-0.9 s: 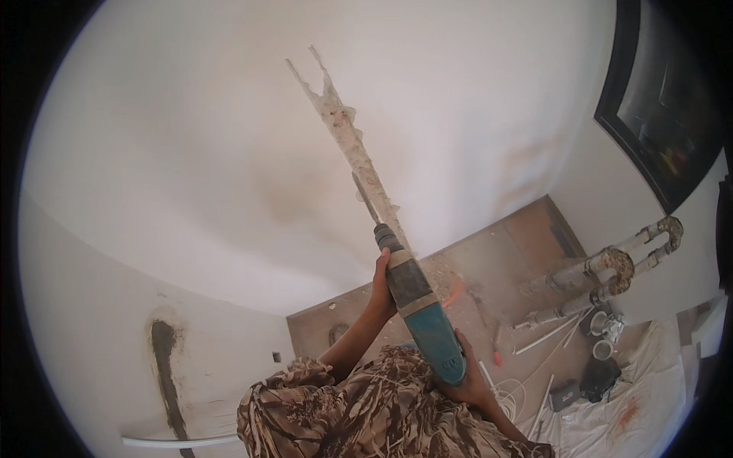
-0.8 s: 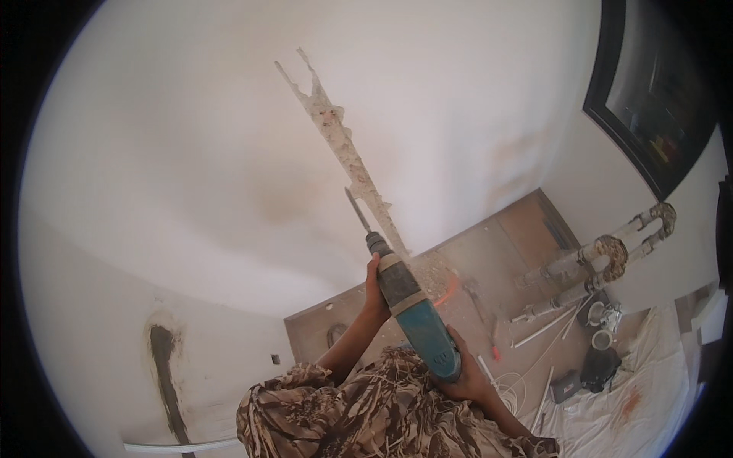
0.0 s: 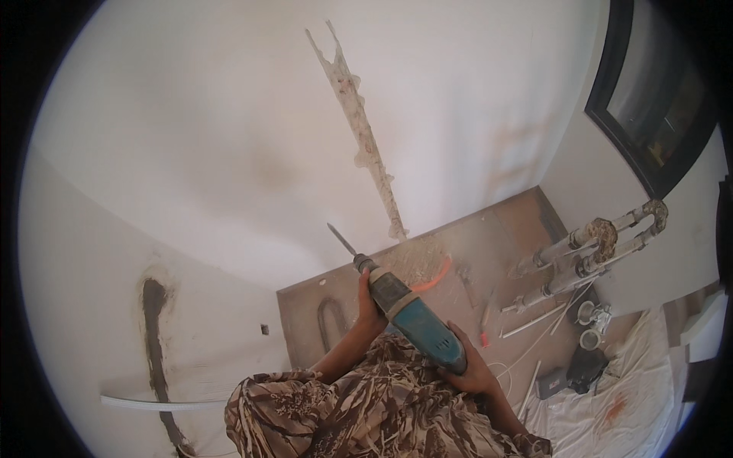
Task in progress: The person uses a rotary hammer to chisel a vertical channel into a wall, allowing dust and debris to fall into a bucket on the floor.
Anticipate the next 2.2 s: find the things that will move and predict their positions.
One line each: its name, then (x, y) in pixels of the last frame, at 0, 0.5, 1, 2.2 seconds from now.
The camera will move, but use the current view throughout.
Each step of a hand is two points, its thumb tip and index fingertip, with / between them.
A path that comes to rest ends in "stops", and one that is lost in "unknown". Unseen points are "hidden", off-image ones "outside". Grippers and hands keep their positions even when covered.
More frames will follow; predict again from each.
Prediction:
teal and black rotary hammer: (402, 306) (393, 251) (356, 225) (395, 187)
left hand: (364, 268)/(389, 273) (363, 196)/(379, 191) (336, 169)/(359, 168) (370, 128)/(387, 139)
right hand: (439, 374)/(450, 323) (395, 336)/(423, 294) (341, 318)/(382, 277) (384, 274)/(393, 259)

